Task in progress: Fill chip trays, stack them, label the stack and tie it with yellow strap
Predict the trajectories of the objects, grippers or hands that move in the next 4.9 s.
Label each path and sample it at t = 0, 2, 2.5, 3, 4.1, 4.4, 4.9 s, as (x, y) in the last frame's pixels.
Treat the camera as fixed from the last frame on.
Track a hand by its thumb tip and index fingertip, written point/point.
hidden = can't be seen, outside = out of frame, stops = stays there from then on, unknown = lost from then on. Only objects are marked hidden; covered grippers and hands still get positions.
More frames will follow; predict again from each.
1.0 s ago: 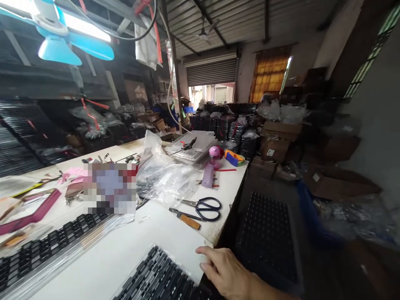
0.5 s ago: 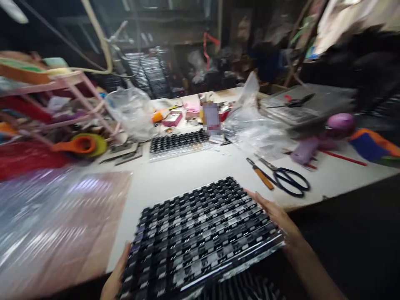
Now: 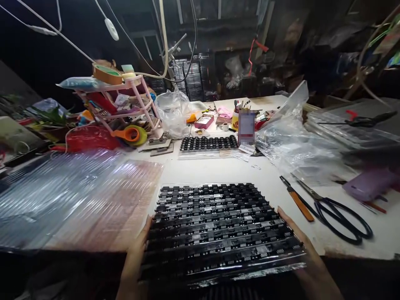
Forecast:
clear tray filled with black chips: (216, 229) (218, 224) (222, 221) (226, 227) (222, 211) (218, 212) (224, 212)
left hand: (156, 217)/(164, 211) (172, 212)/(171, 201) (170, 215)/(172, 198) unknown
right hand: (282, 220)/(271, 205) (269, 211)/(269, 202) unknown

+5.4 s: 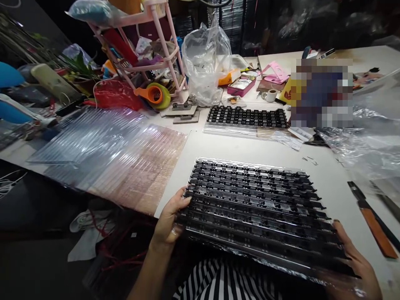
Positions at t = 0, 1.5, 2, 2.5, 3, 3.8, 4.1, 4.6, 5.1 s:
clear tray filled with black chips: (256, 210) (244, 193) (247, 194) (247, 193) (250, 189) (250, 188) (247, 185) (244, 182) (245, 181)
left hand: (192, 197)/(197, 183) (182, 195)/(179, 174) (187, 195)/(185, 175) (188, 193)/(186, 175) (180, 195)/(181, 178) (189, 197)/(188, 177) (182, 192)/(182, 175) (175, 191)/(180, 175) (176, 190)/(181, 174)
right hand: (329, 227)/(338, 221) (327, 214)/(322, 200) (332, 219)/(323, 203) (336, 218)/(317, 205) (337, 220)/(332, 210) (330, 220)/(318, 204) (323, 216)/(313, 201) (322, 218)/(312, 200) (330, 218)/(320, 199)

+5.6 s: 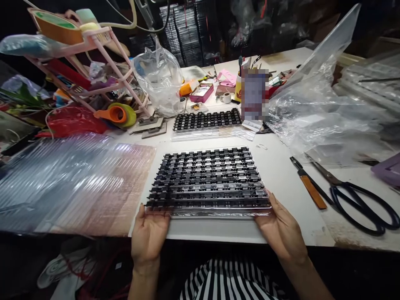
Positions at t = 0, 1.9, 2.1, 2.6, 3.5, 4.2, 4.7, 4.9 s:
clear tray filled with black chips: (208, 179) (209, 173) (197, 179) (202, 177) (203, 176) (206, 178) (205, 180) (203, 179)
right hand: (270, 192)/(262, 179) (279, 192)/(266, 191) (277, 192)/(265, 190) (274, 193)/(265, 182) (274, 193)/(261, 189) (275, 195)/(266, 197) (277, 198)/(265, 200) (277, 200)/(263, 200)

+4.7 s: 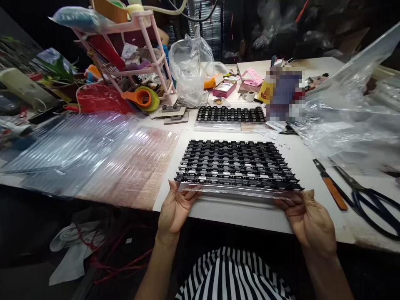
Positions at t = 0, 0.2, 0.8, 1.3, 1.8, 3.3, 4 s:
clear tray filled with black chips: (235, 165) (234, 164) (234, 165) (222, 177) (226, 188) (235, 186) (236, 180)
left hand: (173, 182)/(184, 178) (172, 182)/(184, 178) (170, 179)/(183, 175) (173, 177)/(176, 168) (190, 198)/(185, 182) (176, 167)/(177, 160) (166, 171)/(165, 158)
right hand: (308, 189)/(292, 190) (309, 190)/(291, 190) (316, 187)/(297, 192) (258, 245)/(244, 257) (281, 193)/(269, 184) (299, 184)/(290, 174) (322, 186)/(309, 171)

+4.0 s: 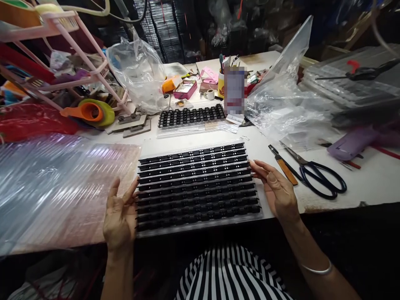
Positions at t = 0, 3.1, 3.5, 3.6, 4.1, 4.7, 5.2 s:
empty clear ribbed plastic tray: hidden (26, 253) (134, 195) (158, 179) (193, 180) (198, 177) (197, 177)
left hand: (118, 195)/(118, 180) (175, 216)/(175, 210) (120, 204)/(114, 197) (105, 211)/(103, 205) (127, 198)/(131, 188) (137, 182)/(141, 171) (153, 180)/(151, 169)
right hand: (268, 174)/(258, 162) (182, 267)/outside (224, 190)/(218, 177) (236, 170)/(229, 158) (238, 170)/(240, 152) (238, 163)/(242, 151) (221, 167)/(215, 156)

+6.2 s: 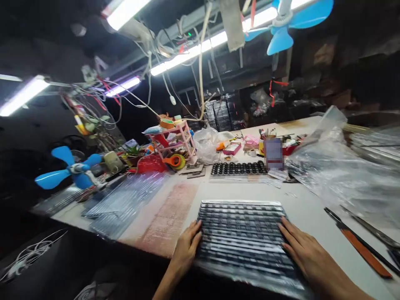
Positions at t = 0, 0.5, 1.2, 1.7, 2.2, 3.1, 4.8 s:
clear tray filled with black chips: (245, 240) (247, 249) (243, 233) stops
empty clear ribbed plastic tray: (245, 238) (247, 247) (242, 231) (239, 229) (241, 211) (301, 179) (312, 147)
left hand: (199, 232)/(201, 221) (188, 266)/(196, 248) (199, 213)/(199, 225) (197, 221)/(198, 214) (179, 219)/(190, 212) (208, 197)/(208, 197) (214, 190)/(222, 182)

